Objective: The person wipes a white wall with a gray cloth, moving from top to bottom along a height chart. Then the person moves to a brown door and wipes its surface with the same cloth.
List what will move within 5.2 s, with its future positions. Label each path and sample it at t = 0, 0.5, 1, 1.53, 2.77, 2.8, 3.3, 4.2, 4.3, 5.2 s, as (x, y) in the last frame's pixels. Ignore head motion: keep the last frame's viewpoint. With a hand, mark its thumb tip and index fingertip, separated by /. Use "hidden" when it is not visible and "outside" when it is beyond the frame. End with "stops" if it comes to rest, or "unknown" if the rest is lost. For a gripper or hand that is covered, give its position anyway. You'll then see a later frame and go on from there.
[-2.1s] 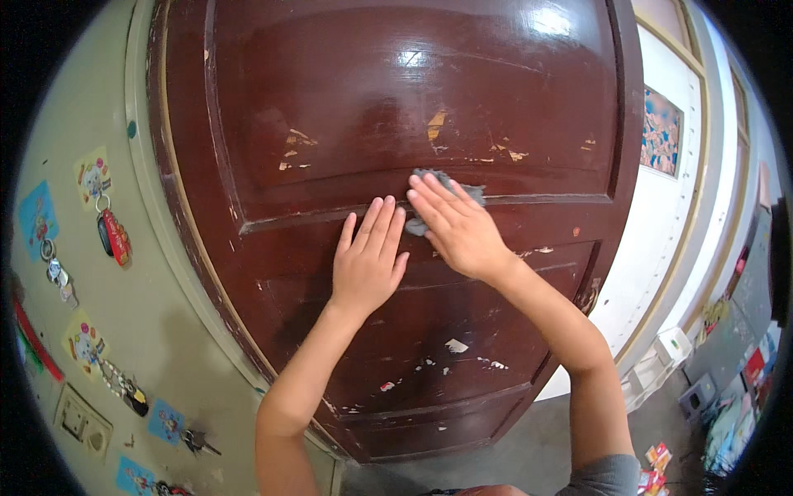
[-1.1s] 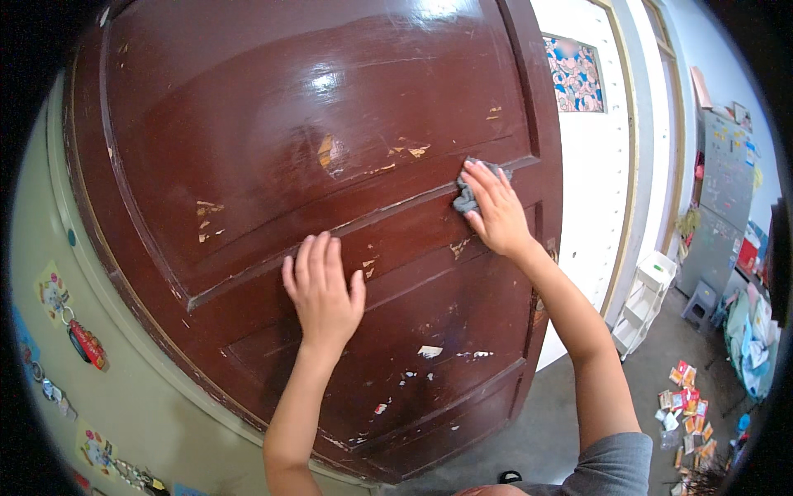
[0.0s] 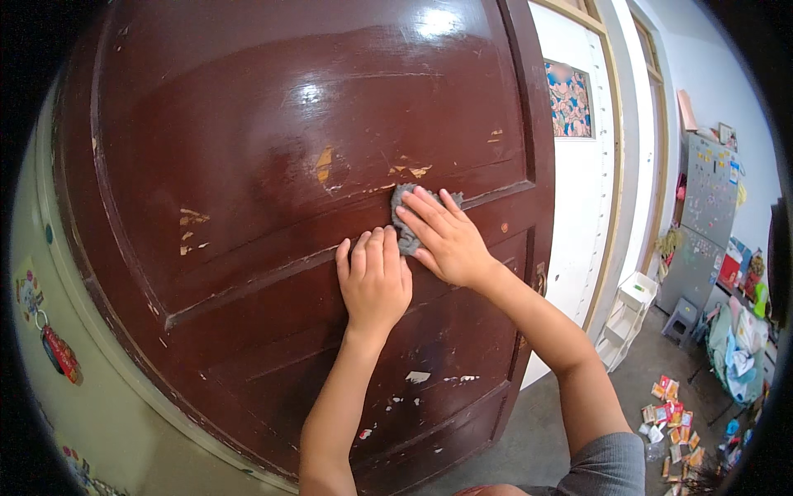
gray cloth: (419, 215) (495, 192) (514, 193) (445, 227) (527, 200) (529, 199) (526, 144) (533, 170) (531, 147) (524, 251)
left hand: (399, 259)/(390, 229) (392, 261)/(382, 230) (390, 257)/(383, 229) (377, 261)/(389, 225) (481, 258)/(481, 212) (480, 256)/(480, 212) (476, 248)/(477, 210) stops
right hand: (416, 252)/(403, 207) (484, 220)/(494, 178) (506, 209)/(513, 182) (429, 260)/(439, 214) (511, 225)/(524, 189) (511, 224)/(525, 188) (510, 166)/(524, 131) (521, 195)/(537, 160) (521, 167)/(536, 134) (505, 272)/(524, 240)

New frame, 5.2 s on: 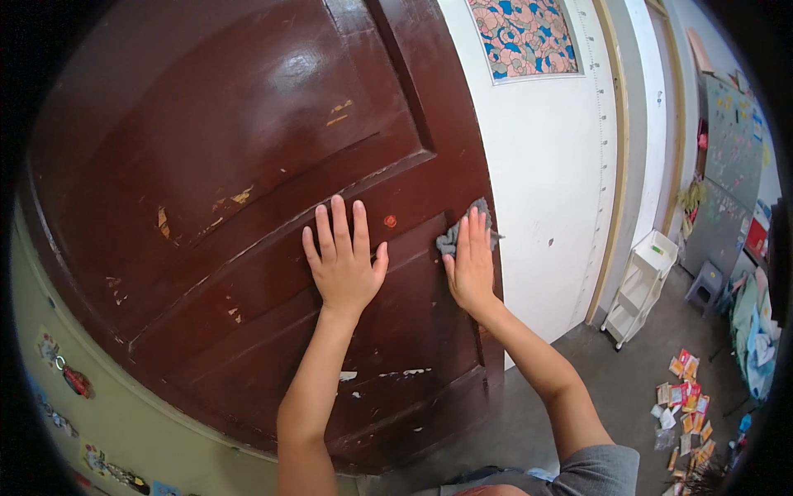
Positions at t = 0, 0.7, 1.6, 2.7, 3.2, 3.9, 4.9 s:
gray cloth: (465, 232) (372, 272) (438, 240) (357, 290) (274, 326) (329, 294) (207, 358)
left hand: (376, 244)/(358, 203) (343, 343)/(323, 311) (341, 344)/(322, 313) (341, 359)/(320, 325) (281, 379)/(262, 348) (324, 343)/(313, 312) (218, 394)/(198, 371)
right hand: (443, 258)/(460, 219) (354, 292)/(368, 257) (423, 262)/(437, 227) (346, 317)/(343, 285) (279, 359)/(260, 340) (341, 324)/(323, 305) (222, 381)/(202, 366)

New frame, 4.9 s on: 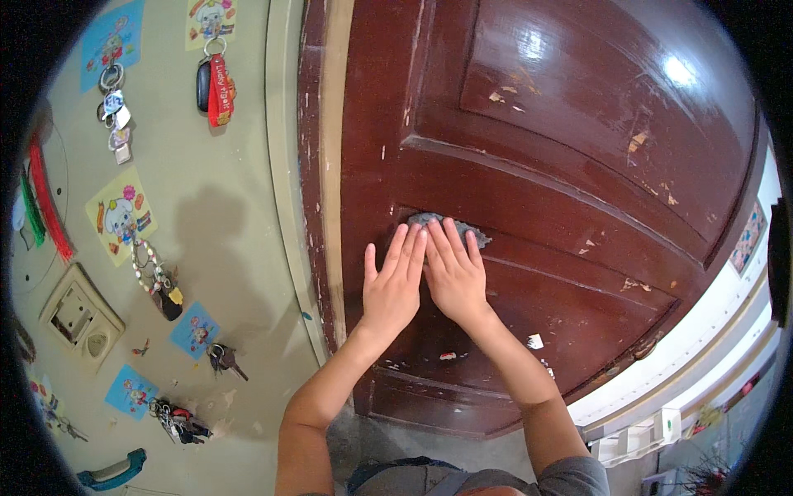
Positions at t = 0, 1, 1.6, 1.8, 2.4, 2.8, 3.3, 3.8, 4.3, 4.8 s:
gray cloth: (444, 229) (506, 263) (453, 232) (434, 224) (373, 166) (359, 185) (364, 267) (418, 220) (408, 276) (428, 262)
left hand: (409, 270)/(419, 232) (475, 309)/(487, 270) (421, 277)/(432, 237) (404, 269)/(411, 229) (366, 245)/(366, 188) (352, 258)/(351, 207) (366, 321)/(363, 280) (396, 273)/(406, 233) (393, 319)/(397, 286) unknown
right hand: (430, 262)/(426, 231) (499, 295)/(491, 269) (443, 264)/(437, 235) (424, 257)/(418, 228) (389, 212)/(375, 179) (371, 229)/(359, 194) (379, 296)/(369, 272) (418, 259)/(413, 229) (409, 308)/(403, 282) (433, 294)/(424, 269)

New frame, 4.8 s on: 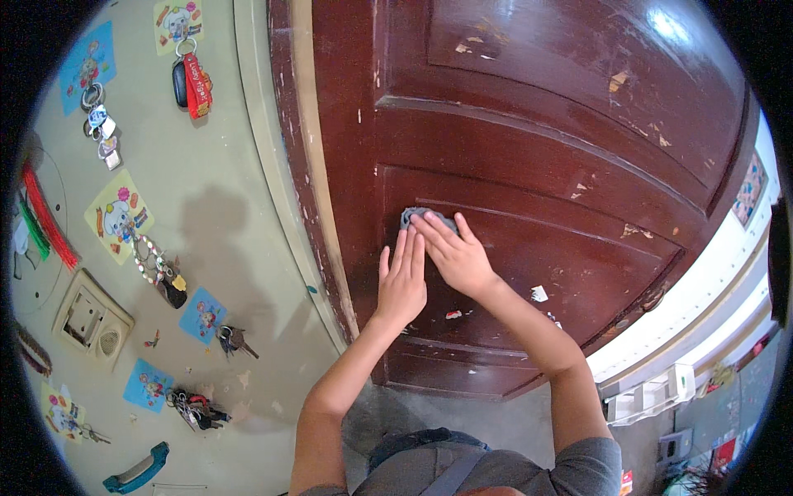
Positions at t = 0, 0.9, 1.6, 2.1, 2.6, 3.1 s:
gray cloth: (423, 221) (550, 240) (629, 261) (603, 322) (532, 349) (513, 358)
right hand: (431, 252)/(420, 228) (544, 267)/(543, 249) (619, 282)/(622, 267) (598, 341)/(601, 331) (535, 490)/(527, 477) (528, 426)/(526, 424)

